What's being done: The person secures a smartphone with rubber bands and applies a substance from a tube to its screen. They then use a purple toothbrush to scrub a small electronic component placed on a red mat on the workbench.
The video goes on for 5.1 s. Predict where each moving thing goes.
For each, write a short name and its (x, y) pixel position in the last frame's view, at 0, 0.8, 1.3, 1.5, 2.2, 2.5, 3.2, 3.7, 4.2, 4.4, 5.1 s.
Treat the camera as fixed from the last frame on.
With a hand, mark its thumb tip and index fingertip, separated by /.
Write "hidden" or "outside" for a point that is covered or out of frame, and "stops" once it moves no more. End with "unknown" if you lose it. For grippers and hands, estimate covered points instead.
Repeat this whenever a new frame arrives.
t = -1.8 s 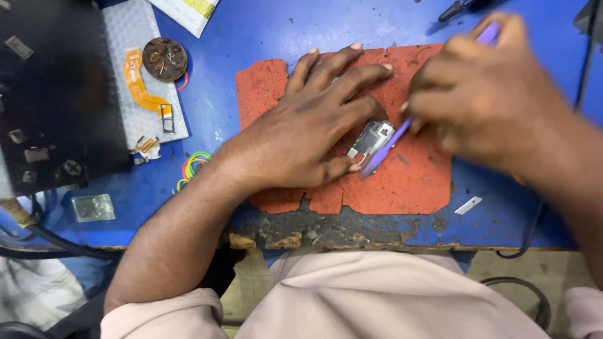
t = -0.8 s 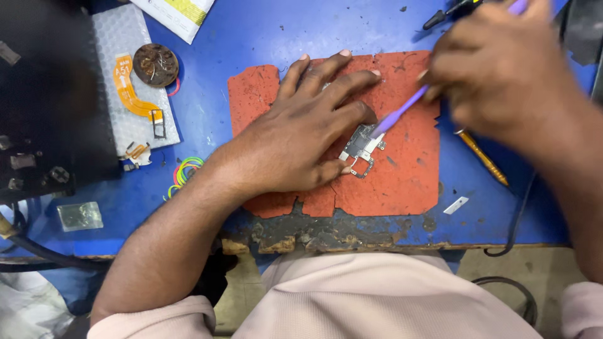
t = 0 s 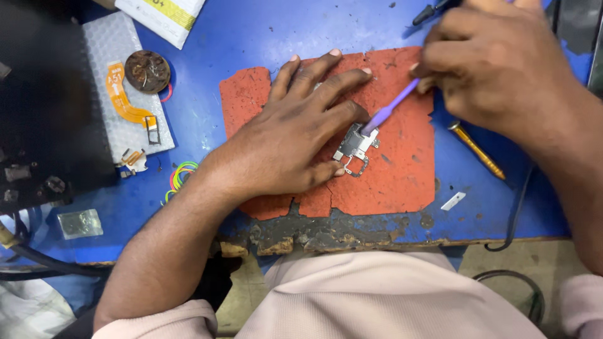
purple toothbrush: (423, 75) (419, 86) (393, 117) (406, 102) (338, 106) (304, 120) (329, 124) (318, 120) (314, 117) (316, 116) (301, 102)
left hand: (334, 175)/(362, 119) (336, 179)/(365, 119) (331, 181)/(365, 115) (350, 176)/(370, 75) (332, 107)/(317, 81) (309, 121)/(302, 109) (322, 117)/(325, 110) (309, 114)/(315, 107) (310, 113)/(315, 109) (315, 114)/(314, 111) (308, 105)/(310, 97)
right hand: (422, 96)/(419, 89) (429, 105)/(417, 97) (414, 118)/(402, 111) (405, 99)/(407, 91) (445, 54)/(438, 39) (434, 58)/(432, 48) (403, 113)/(387, 103) (395, 121)/(383, 107) (394, 121)/(384, 108) (398, 121)/(386, 107) (406, 109)/(385, 105)

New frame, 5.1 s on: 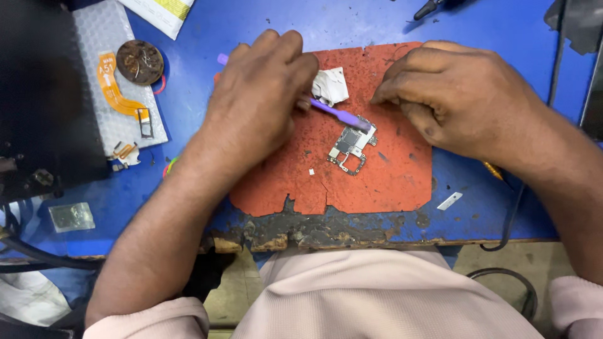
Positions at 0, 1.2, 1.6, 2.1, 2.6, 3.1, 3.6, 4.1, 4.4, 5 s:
purple toothbrush: (298, 95) (306, 104) (302, 98) (293, 92) (294, 109) (306, 120) (299, 120) (299, 116) (296, 127) (274, 111)
left hand: (305, 98)/(307, 90) (301, 97)/(311, 88) (309, 100)/(313, 91) (306, 102)/(308, 100) (299, 106)/(307, 102) (304, 112)/(315, 107) (302, 111)/(306, 109) (301, 104)/(304, 101) (293, 104)/(300, 99) (286, 108)/(297, 104)
right hand: (405, 102)/(384, 98) (404, 103)/(386, 97) (404, 103)/(386, 96) (403, 103)/(385, 96) (403, 110)/(384, 102) (402, 110)/(382, 102) (400, 111)/(382, 102) (408, 110)/(383, 101) (396, 102)/(369, 95) (392, 124)/(372, 115)

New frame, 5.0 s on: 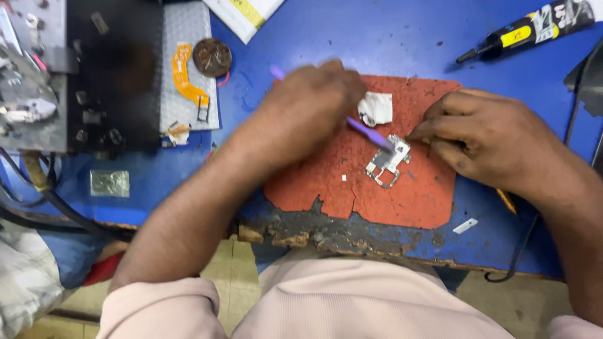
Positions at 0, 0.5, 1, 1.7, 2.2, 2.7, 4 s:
purple toothbrush: (336, 112) (350, 123) (352, 121) (368, 117) (378, 115) (423, 96) (494, 102)
left hand: (348, 111)/(356, 111) (360, 123)/(364, 123) (359, 114)/(363, 112) (375, 122)/(378, 115) (388, 105)/(392, 99) (407, 102)/(407, 88) (365, 141)/(379, 113)
right hand: (432, 144)/(417, 132) (450, 99)/(444, 91) outside outside outside (529, 70)/(525, 52) (493, 101)/(503, 96)

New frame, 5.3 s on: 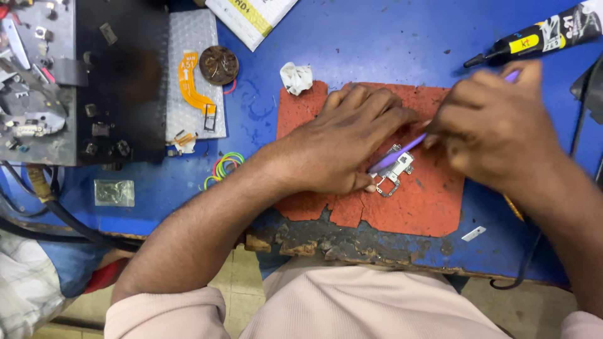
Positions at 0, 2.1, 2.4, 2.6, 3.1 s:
purple toothbrush: (433, 132) (452, 109) (440, 123) (451, 114) (463, 114)
right hand: (449, 129)/(447, 130) (453, 110)/(467, 104) (458, 121)/(459, 120) (454, 121)/(461, 116) (461, 128)/(459, 124)

